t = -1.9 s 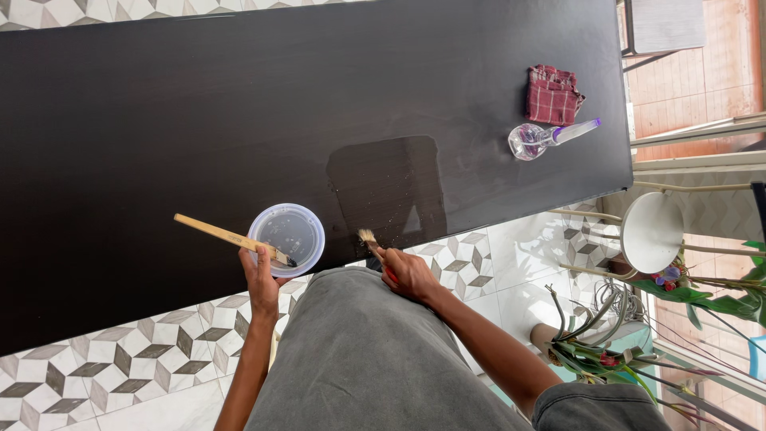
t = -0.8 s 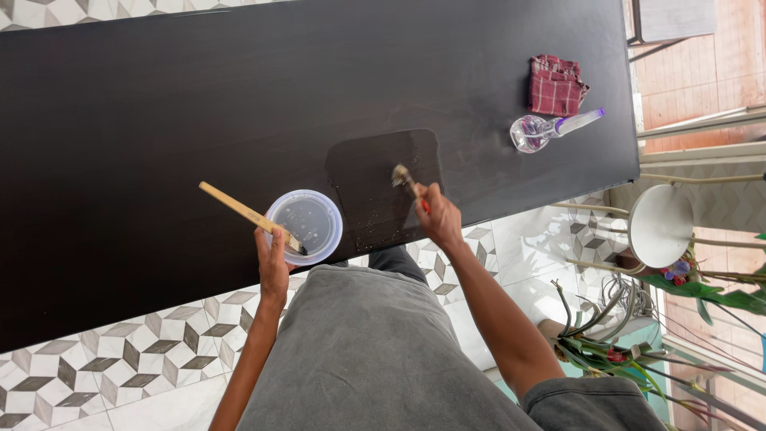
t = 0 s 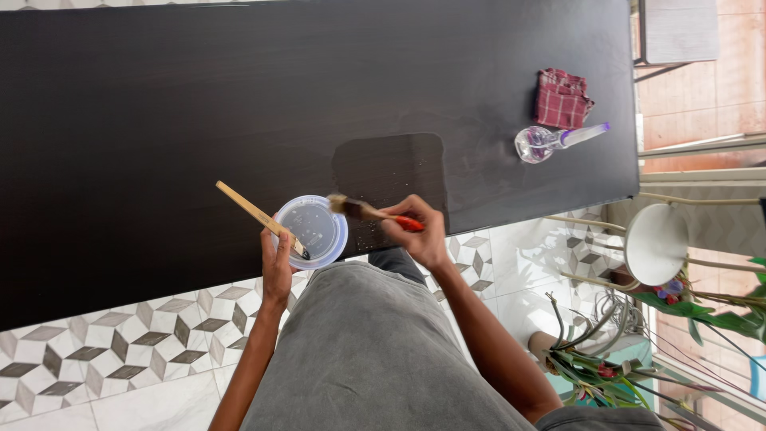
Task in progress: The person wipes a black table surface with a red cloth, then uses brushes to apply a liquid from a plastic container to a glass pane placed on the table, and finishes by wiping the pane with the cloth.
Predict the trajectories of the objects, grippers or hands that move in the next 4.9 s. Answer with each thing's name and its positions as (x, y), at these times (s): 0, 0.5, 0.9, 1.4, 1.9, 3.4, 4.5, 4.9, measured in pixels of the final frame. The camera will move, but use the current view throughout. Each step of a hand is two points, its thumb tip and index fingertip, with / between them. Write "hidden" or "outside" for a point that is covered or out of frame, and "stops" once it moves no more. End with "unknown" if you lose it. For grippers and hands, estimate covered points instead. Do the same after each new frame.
clear round plastic container: (310, 232) (347, 245) (350, 245) (320, 224) (315, 223) (311, 228) (296, 230) (296, 229)
short red-handled paintbrush: (376, 214) (375, 236) (379, 245) (338, 214) (336, 216) (332, 220) (318, 220) (317, 219)
long wooden brush with black bristles: (262, 218) (325, 209) (345, 212) (394, 221) (440, 193) (449, 193) (404, 244) (399, 222)
left hand: (281, 233)/(281, 216) (318, 235)/(321, 214) (324, 233)/(326, 213) (288, 221)/(288, 200) (282, 223)/(283, 204) (279, 229)/(279, 210) (262, 232)/(264, 213) (263, 233)/(263, 214)
right hand: (387, 221)/(391, 218) (335, 214)/(340, 173) (338, 201)/(350, 195) (432, 212)/(434, 220) (470, 199)/(471, 197) (463, 200)/(459, 196) (420, 262)/(419, 261) (408, 237)/(409, 235)

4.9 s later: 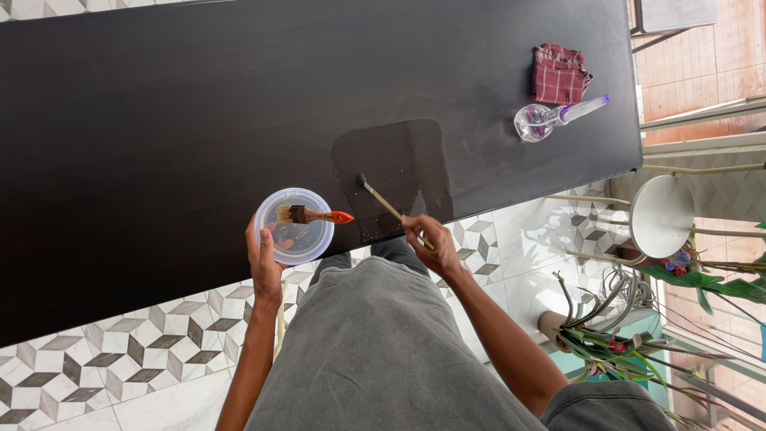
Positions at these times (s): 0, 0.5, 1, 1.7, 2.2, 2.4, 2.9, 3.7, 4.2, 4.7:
clear round plastic container: (294, 226) (296, 229) (293, 233) (296, 245) (302, 251) (302, 253) (297, 257) (281, 265) (285, 260) (288, 256)
short red-handled paintbrush: (315, 215) (317, 218) (311, 219) (310, 226) (314, 232) (315, 235) (308, 237) (290, 246) (295, 241) (298, 237)
long wooden brush with black bristles: (396, 213) (417, 203) (395, 180) (388, 214) (391, 200) (392, 227) (393, 229) (375, 217) (391, 194) (386, 191)
left hand: (261, 232)/(260, 213) (263, 235)/(262, 216) (263, 246)/(257, 227) (274, 262)/(262, 249) (280, 272)/(266, 258) (280, 275)/(266, 260) (277, 277)/(262, 263) (262, 289)/(246, 278) (263, 282)/(250, 270) (269, 280)/(256, 267)
right hand: (407, 228)/(407, 226) (426, 223)/(426, 220) (413, 189)/(411, 189) (408, 216)/(406, 215) (406, 211)/(407, 208) (411, 232)/(411, 230) (414, 235)/(414, 231) (393, 227)/(392, 225) (406, 206)/(406, 203) (403, 206)/(399, 199)

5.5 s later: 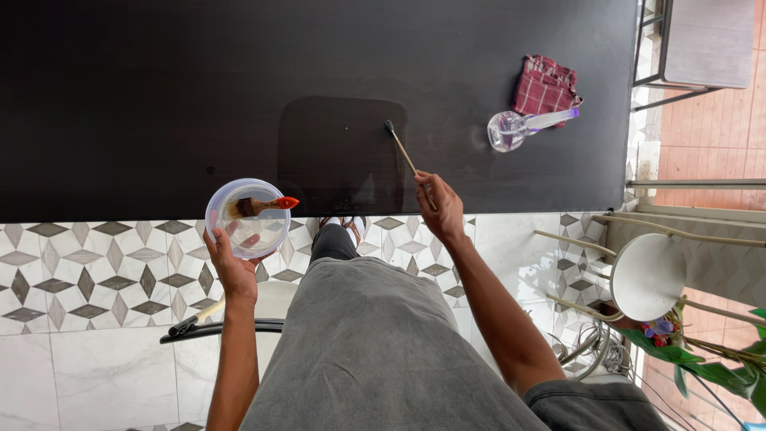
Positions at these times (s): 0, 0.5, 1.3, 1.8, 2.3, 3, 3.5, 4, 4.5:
clear round plastic container: (248, 219) (257, 217) (250, 210) (246, 198) (245, 201) (248, 200) stops
long wooden brush with black bristles: (410, 164) (393, 174) (400, 164) (349, 227) (388, 234) (376, 252) (392, 251) (414, 253) (391, 266)
left hand: (219, 233)/(215, 217) (225, 229)/(222, 214) (216, 218)/(217, 203) (208, 195)/(219, 181) (206, 196)/(218, 180) (210, 196)/(222, 180) stops
right hand: (418, 191)/(421, 187) (400, 193)/(404, 191) (401, 186)/(405, 178) (360, 249)/(360, 234) (388, 257)/(389, 250) (381, 274)/(381, 267) (394, 274)/(394, 271) (411, 273)/(413, 275) (391, 285)/(390, 281)

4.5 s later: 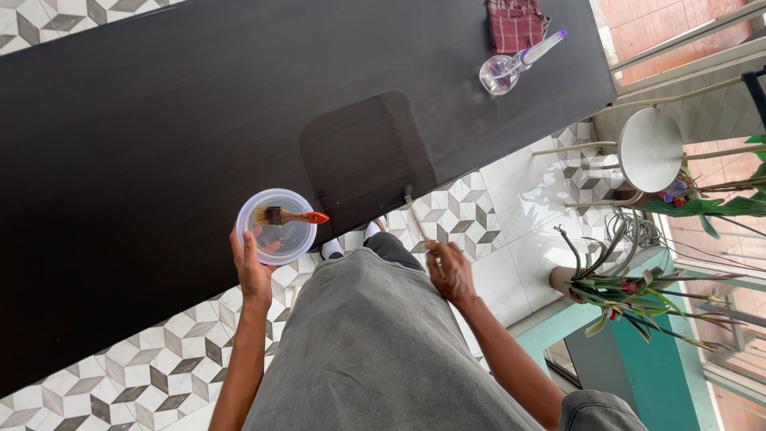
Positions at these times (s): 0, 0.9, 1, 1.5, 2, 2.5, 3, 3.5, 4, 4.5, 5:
long wooden brush with black bristles: (424, 233) (417, 237) (400, 241) (420, 211) (423, 159) (413, 127) (419, 133) (432, 178) (452, 220) (441, 231) (380, 244)
right hand: (431, 250)/(429, 247) (425, 247)/(422, 246) (413, 256)/(413, 257) (426, 227)/(427, 225) (426, 173)/(429, 172) (415, 136)/(418, 136) (423, 142)/(425, 142) (437, 191)/(439, 190) (458, 231)/(460, 230) (447, 244)/(447, 245) (392, 255)/(393, 256)

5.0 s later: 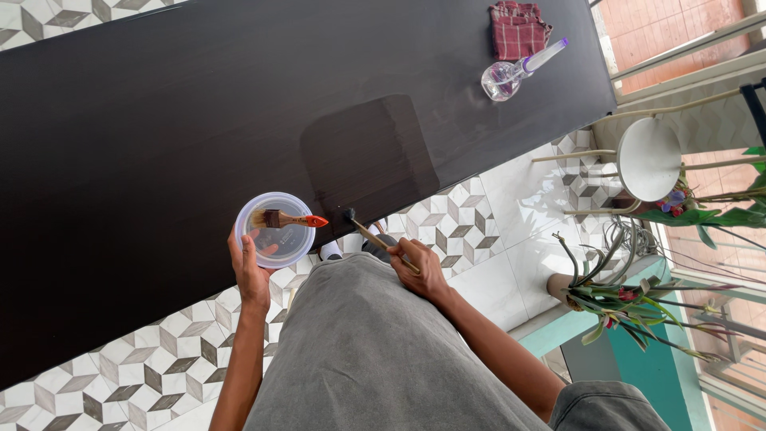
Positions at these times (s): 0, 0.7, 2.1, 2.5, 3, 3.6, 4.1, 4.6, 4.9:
clear round plastic container: (275, 230) (266, 229) (267, 231) (266, 233) (281, 230) (296, 222) (293, 221) (274, 228) (258, 235)
short red-handled paintbrush: (290, 220) (278, 218) (281, 219) (279, 221) (292, 219) (309, 212) (307, 211) (287, 217) (271, 222)
long wooden brush with black bristles: (383, 243) (408, 152) (408, 195) (408, 184) (352, 221) (362, 226) (385, 225) (388, 169) (373, 174)
left hand: (244, 238)/(243, 222) (234, 240)/(232, 225) (235, 242)/(233, 226) (235, 244)/(234, 228) (248, 235)/(250, 219) (266, 226)/(265, 210) (262, 226)/(261, 211) (242, 238)/(241, 222) (228, 247)/(227, 232)
right hand: (395, 254)/(396, 255) (414, 163)/(416, 162) (415, 214)/(414, 211) (407, 201)/(407, 198) (381, 229)/(374, 225) (388, 228)/(388, 228) (414, 226)/(412, 226) (411, 176)/(407, 174) (392, 172)/(386, 172)

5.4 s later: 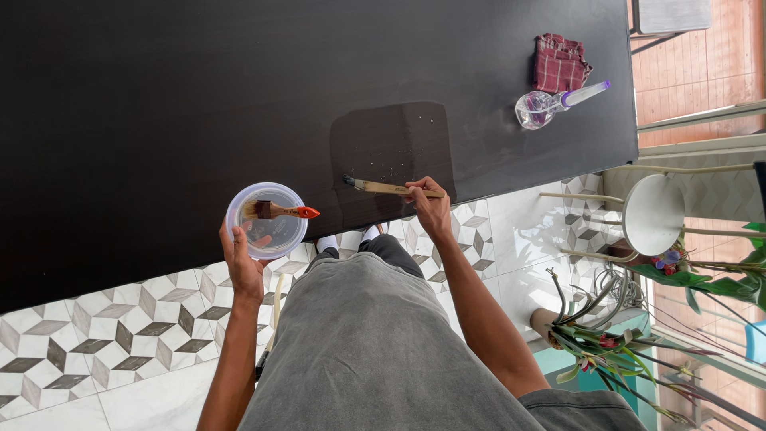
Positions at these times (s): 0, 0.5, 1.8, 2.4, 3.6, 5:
long wooden brush with black bristles: (393, 188) (386, 187) (374, 205) (372, 167) (430, 152) (415, 140)
left hand: (234, 231)/(234, 214) (232, 233)/(230, 216) (231, 236)/(230, 219) (230, 238)/(230, 221) (246, 226)/(245, 209) (249, 225)/(246, 209)
right hand: (413, 185)/(407, 188) (405, 184)/(401, 188) (391, 200)/(389, 205) (386, 164)/(386, 169) (443, 154)/(442, 157) (417, 150)/(419, 153)

